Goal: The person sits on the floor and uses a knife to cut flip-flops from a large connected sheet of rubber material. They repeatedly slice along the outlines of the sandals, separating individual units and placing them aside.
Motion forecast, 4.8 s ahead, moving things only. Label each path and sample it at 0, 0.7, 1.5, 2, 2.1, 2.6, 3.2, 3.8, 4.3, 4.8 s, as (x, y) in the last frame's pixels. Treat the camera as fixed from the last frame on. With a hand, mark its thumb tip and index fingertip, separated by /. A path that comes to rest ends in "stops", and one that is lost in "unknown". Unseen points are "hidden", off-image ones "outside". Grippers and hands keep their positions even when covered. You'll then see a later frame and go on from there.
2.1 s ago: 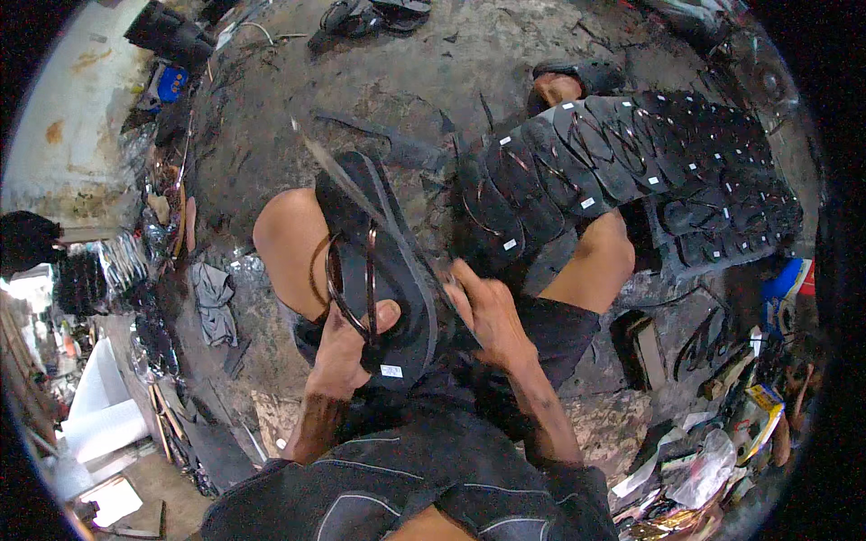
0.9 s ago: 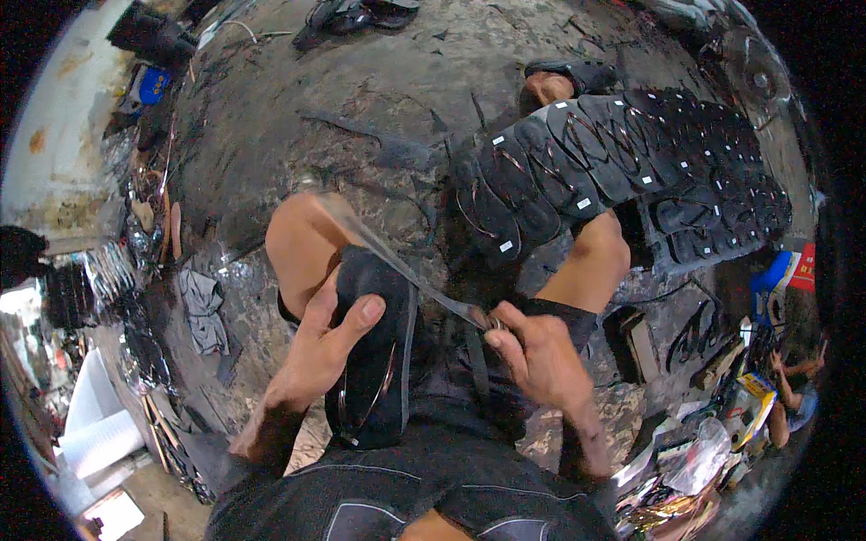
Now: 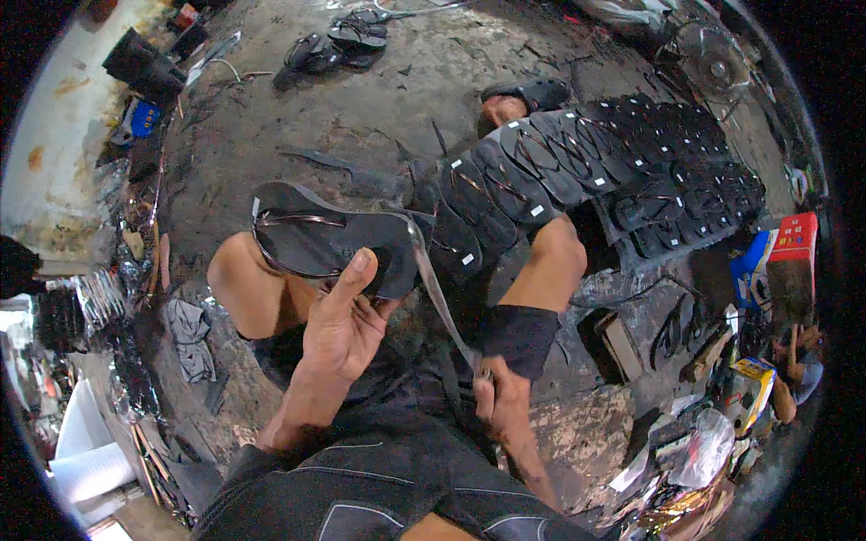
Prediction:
long-bladed knife: (449, 322) (635, 266) (542, 242) (416, 294) (416, 284) (378, 191) (369, 137) (407, 336) (337, 234) (475, 284)
rubber sheet of connected flip-flops: (568, 160) (568, 160) (535, 158) (492, 147) (493, 144) (511, 144) (535, 150) stops
black flip-flop with brown straps: (336, 243) (282, 67) hidden hidden hidden hidden hidden hidden hidden hidden
black flip-flop with brown straps: hidden hidden (383, 191) (357, 204) (359, 202) (368, 197) (320, 243) (323, 351) (334, 327) (321, 201)
left hand: (363, 260)/(367, 244) (308, 142)/(326, 132) (419, 210)/(420, 214) (373, 224)/(380, 244) (374, 225)/(380, 247) (375, 224)/(377, 236) (347, 311)/(342, 319) (301, 264)/(330, 261) (341, 272)/(347, 258) (326, 211)/(334, 195)
right hand: (474, 374)/(480, 368) (611, 308)/(576, 308) (509, 305)/(510, 290) (408, 306)/(418, 318) (407, 297)/(416, 308) (397, 255)/(399, 239) (359, 161)/(335, 181) (450, 388)/(450, 383) (413, 246)/(424, 250) (476, 320)/(467, 313)

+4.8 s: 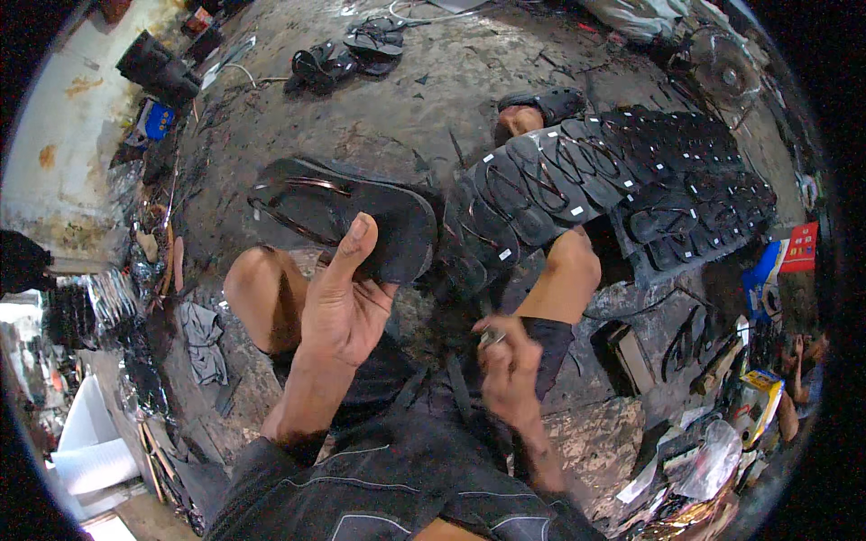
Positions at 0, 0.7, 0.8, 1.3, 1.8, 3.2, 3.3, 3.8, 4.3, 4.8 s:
long-bladed knife: (495, 300) (393, 279) (379, 272) (274, 206) (419, 154) (453, 298) (451, 342) (393, 275) (667, 299) (510, 280)
rubber sheet of connected flip-flops: (575, 165) (575, 165) (575, 165) (575, 165) (575, 165) (575, 165) (575, 165) (575, 165) (575, 165) (539, 173)
black flip-flop with brown straps: (345, 216) (365, 270) (358, 266) (327, 261) (384, 296) (339, 231) (346, 246) (350, 255) (318, 45) (347, 110)
black flip-flop with brown straps: hidden hidden hidden hidden hidden hidden hidden hidden (446, 247) (399, 205)
left hand: (351, 227)/(358, 210) (389, 316)/(370, 286) (388, 322)/(368, 291) (344, 338)/(337, 292) (382, 297)/(375, 281) (362, 260)/(365, 250) (373, 272)/(371, 261) (390, 326)/(372, 299) (369, 189)/(386, 185) (416, 207)/(398, 213)
right hand: (496, 337)/(487, 329) (467, 338)/(475, 330) (452, 329)/(457, 321) (359, 223)/(374, 221) (407, 248)/(415, 230) (491, 362)/(486, 351) (481, 400)/(481, 392) (458, 332)/(472, 326) (645, 315)/(639, 316) (498, 323)/(496, 320)

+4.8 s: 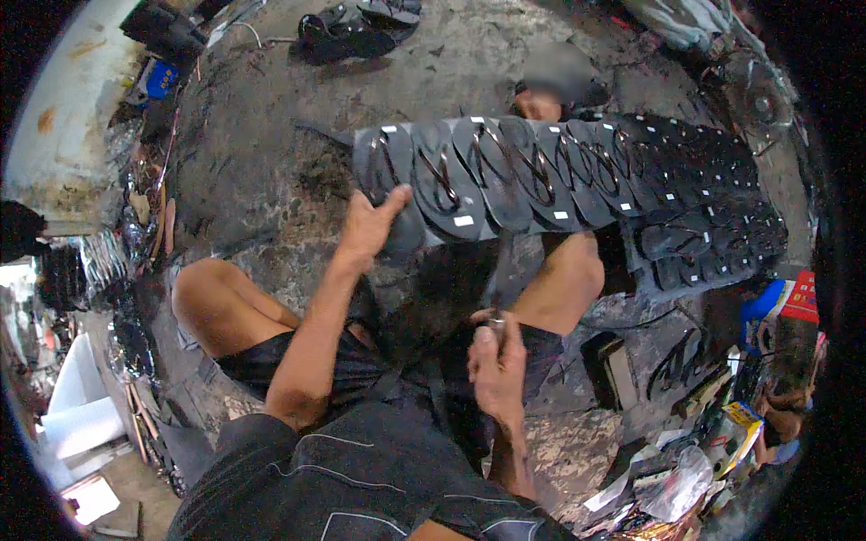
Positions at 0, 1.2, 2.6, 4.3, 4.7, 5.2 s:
long-bladed knife: (501, 281) hidden (399, 316) (315, 236) (370, 270) (433, 117)
rubber sheet of connected flip-flops: (548, 173) (537, 177) (580, 179) stops
black flip-flop with brown straps: (387, 187) (381, 213) (340, 361) (315, 259) (321, 254) (346, 271)
left hand: (406, 190)/(387, 192) (382, 212)/(386, 215) (346, 300)/(348, 283) (347, 336)/(328, 286) (332, 301)/(338, 288) (369, 348)/(356, 321)
right hand: (483, 327)/(481, 322) (423, 224)/(429, 226) (437, 374)/(448, 366) (392, 306)/(411, 293) (408, 345)/(419, 332) (419, 167)/(420, 181)

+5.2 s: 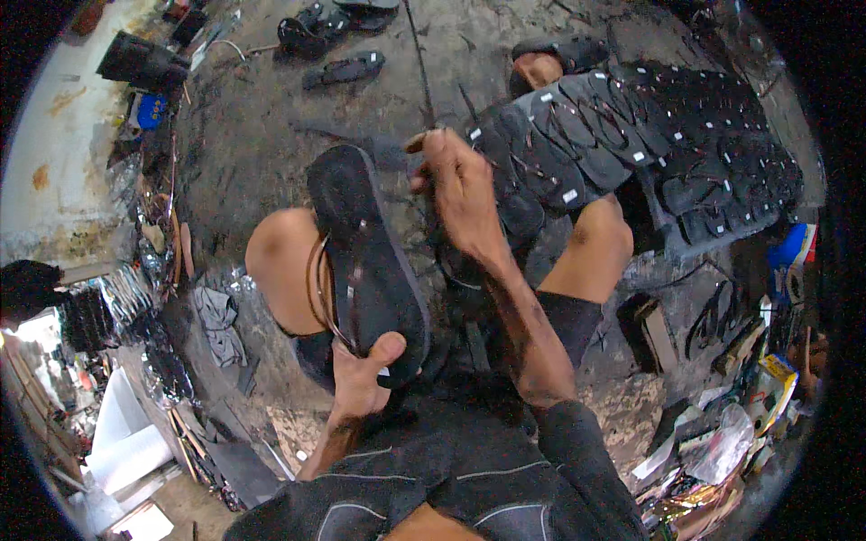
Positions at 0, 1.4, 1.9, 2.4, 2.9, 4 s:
long-bladed knife: (426, 95) hidden (469, 312) (411, 263) (705, 273) (444, 257)
rubber sheet of connected flip-flops: (595, 135) (595, 135) (595, 135) (595, 135) (577, 122) (550, 136)
black flip-flop with brown straps: (365, 264) (342, 272) (345, 216) (361, 260) (341, 3) hidden
left hand: (399, 338)/(384, 312) (343, 262)/(304, 230) (362, 235)/(372, 216) (424, 335)/(401, 280) (471, 223)/(454, 223) (411, 202)/(410, 217)
right hand: (421, 147)/(424, 161) (486, 144)/(477, 146) (504, 387)/(502, 383) (482, 311)/(498, 304) (675, 312)/(653, 305) (441, 267)/(453, 271)

